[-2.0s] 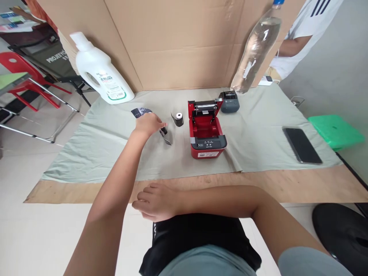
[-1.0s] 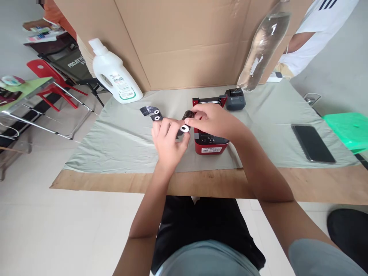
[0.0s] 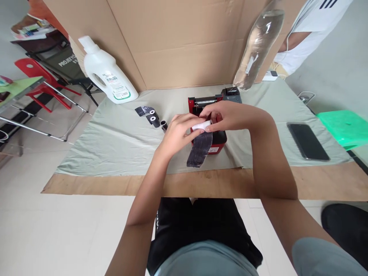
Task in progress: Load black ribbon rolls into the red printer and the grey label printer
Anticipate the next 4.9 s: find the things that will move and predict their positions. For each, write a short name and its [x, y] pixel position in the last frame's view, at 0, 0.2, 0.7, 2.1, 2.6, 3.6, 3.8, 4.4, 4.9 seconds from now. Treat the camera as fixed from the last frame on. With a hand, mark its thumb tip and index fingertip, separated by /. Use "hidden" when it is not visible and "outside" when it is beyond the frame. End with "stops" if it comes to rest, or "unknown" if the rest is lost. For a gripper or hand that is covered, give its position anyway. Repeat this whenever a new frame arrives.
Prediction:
red printer with black lid: [212, 138] [212, 138] [212, 138] [208, 132] [197, 109] [192, 96] stops
grey label printer: [232, 95] [232, 95] [232, 95] [232, 95] [232, 95] [230, 96] [229, 98] [200, 135] [200, 137]
left hand: [204, 129]/[207, 122] [202, 126]/[206, 121] [204, 138]/[207, 138] [193, 130]/[191, 117] [185, 111]/[186, 101] [211, 147]/[214, 135] [209, 143]/[211, 135] [188, 138]/[195, 134] [188, 135]/[191, 138]

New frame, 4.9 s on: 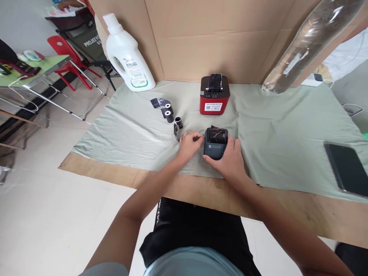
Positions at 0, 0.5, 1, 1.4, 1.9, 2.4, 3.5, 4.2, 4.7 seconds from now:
black ribbon roll with white core: hidden hidden hidden hidden [214, 135] [216, 130] [205, 117] [175, 106] [177, 108]
left hand: [202, 137]/[204, 140] [202, 138]/[201, 143] [210, 138]/[215, 134] [215, 148]/[212, 126] [212, 151]/[222, 138] [201, 142]/[210, 130] [205, 132]/[196, 129] [212, 146]/[205, 149] [211, 147]/[202, 150]
right hand: [205, 155]/[225, 133] [205, 156]/[226, 133] [218, 148]/[230, 131] [237, 139]/[235, 126] [222, 125]/[218, 130] [222, 134]/[217, 129] [207, 116]/[205, 109] [174, 106]/[173, 104] [169, 113]/[164, 109]

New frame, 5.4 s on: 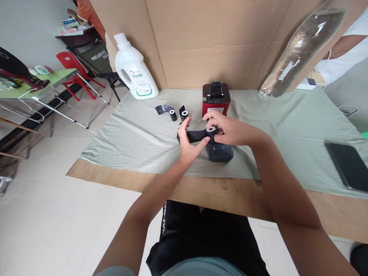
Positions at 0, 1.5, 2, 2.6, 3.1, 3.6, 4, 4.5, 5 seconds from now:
grey label printer: [220, 150] [220, 150] [220, 144] [220, 147] [219, 146] [223, 143] [255, 101] [251, 103] [250, 105]
black ribbon roll with white core: [210, 133] [217, 138] [219, 139] hidden hidden hidden hidden hidden hidden
left hand: [208, 137]/[190, 119] [216, 149]/[220, 150] [217, 152]/[221, 154] [211, 139]/[209, 132] [213, 140]/[208, 133] [207, 143]/[207, 135] [221, 156]/[221, 144] [221, 160]/[222, 147] [209, 118]/[211, 101]
right hand: [215, 140]/[204, 123] [219, 137]/[214, 135] [224, 121]/[219, 116] [228, 141]/[223, 134] [225, 142]/[221, 135] [218, 155]/[236, 129] [243, 113]/[275, 92] [232, 106]/[244, 91] [216, 113]/[227, 96]

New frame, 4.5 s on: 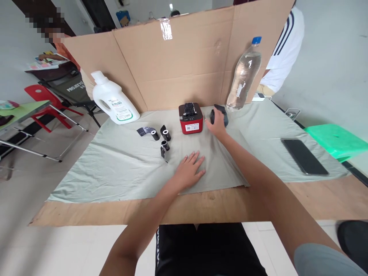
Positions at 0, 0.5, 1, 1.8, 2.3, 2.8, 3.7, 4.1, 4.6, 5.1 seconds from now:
red printer with black lid: [191, 118] [191, 120] [203, 152] [205, 157] [203, 157] [203, 157] [204, 161] [205, 164] [202, 159] [202, 159]
left hand: [204, 170]/[204, 158] [187, 134]/[187, 119] [189, 184]/[187, 157] [187, 178]/[194, 164] [185, 178]/[194, 159] [185, 178]/[195, 160] [194, 165]/[186, 166] [197, 161]/[195, 152] [202, 171]/[206, 167] [201, 176]/[204, 173]
right hand: [205, 120]/[212, 108] [193, 128]/[200, 113] [206, 169]/[216, 145] [215, 171]/[216, 152] [220, 166]/[214, 155] [220, 164]/[213, 155] [221, 161]/[214, 151] [220, 146]/[212, 132] [215, 131]/[209, 130] [208, 155]/[206, 158]

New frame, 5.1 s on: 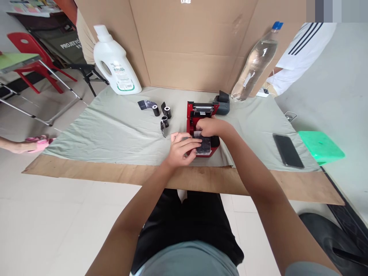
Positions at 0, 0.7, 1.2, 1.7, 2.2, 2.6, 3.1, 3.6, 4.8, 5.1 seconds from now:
black ribbon roll with white core: [200, 135] [190, 116] [189, 116] [166, 109] [147, 119] stops
black ribbon roll with long printed tail: [156, 110] [156, 110] [156, 110] [156, 110] [156, 110] [156, 109] [182, 104] [198, 119] [201, 132] [200, 133]
left hand: [196, 151]/[199, 149] [192, 121]/[187, 111] [188, 120]/[186, 117] [170, 110]/[162, 104] [151, 122]/[150, 116] [158, 109]/[156, 108] [183, 101]/[177, 105] [193, 121]/[195, 115] [197, 149]/[204, 149] [198, 148]/[204, 146]
right hand: [206, 135]/[203, 136] [193, 119]/[193, 116] [191, 121]/[190, 116] [191, 114]/[190, 105] [200, 105]/[202, 94] [203, 98]/[207, 87] [190, 119]/[186, 106] [203, 119]/[198, 117] [202, 131]/[201, 132] [203, 125]/[205, 132]

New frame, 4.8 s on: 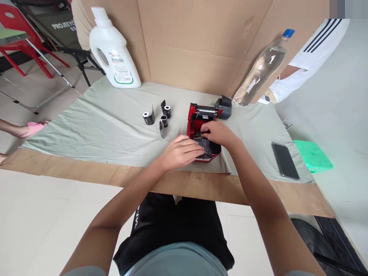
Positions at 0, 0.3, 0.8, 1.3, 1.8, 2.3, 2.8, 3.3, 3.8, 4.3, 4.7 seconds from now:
red printer with black lid: [204, 134] [204, 134] [204, 140] [203, 139] [203, 139] [204, 138] [203, 101] [201, 99] stops
grey label printer: [224, 108] [224, 108] [224, 108] [224, 108] [224, 108] [224, 108] [224, 108] [225, 101] [224, 107] [212, 127] [203, 134]
left hand: [198, 155]/[205, 155] [199, 154]/[204, 152] [209, 138]/[209, 138] [192, 128]/[191, 112] [191, 136]/[192, 117] [192, 141]/[191, 128] [195, 97]/[199, 92] [197, 103]/[189, 98] [213, 142]/[213, 132] [218, 172]/[222, 159] [213, 179]/[219, 183]
right hand: [203, 135]/[201, 136] [204, 130]/[206, 136] [222, 119]/[216, 119] [219, 134]/[225, 121] [216, 136]/[219, 122] [202, 155]/[212, 135] [200, 109]/[209, 97] [214, 102]/[224, 94] [216, 114]/[232, 106] [204, 140]/[224, 120] [197, 146]/[216, 126]

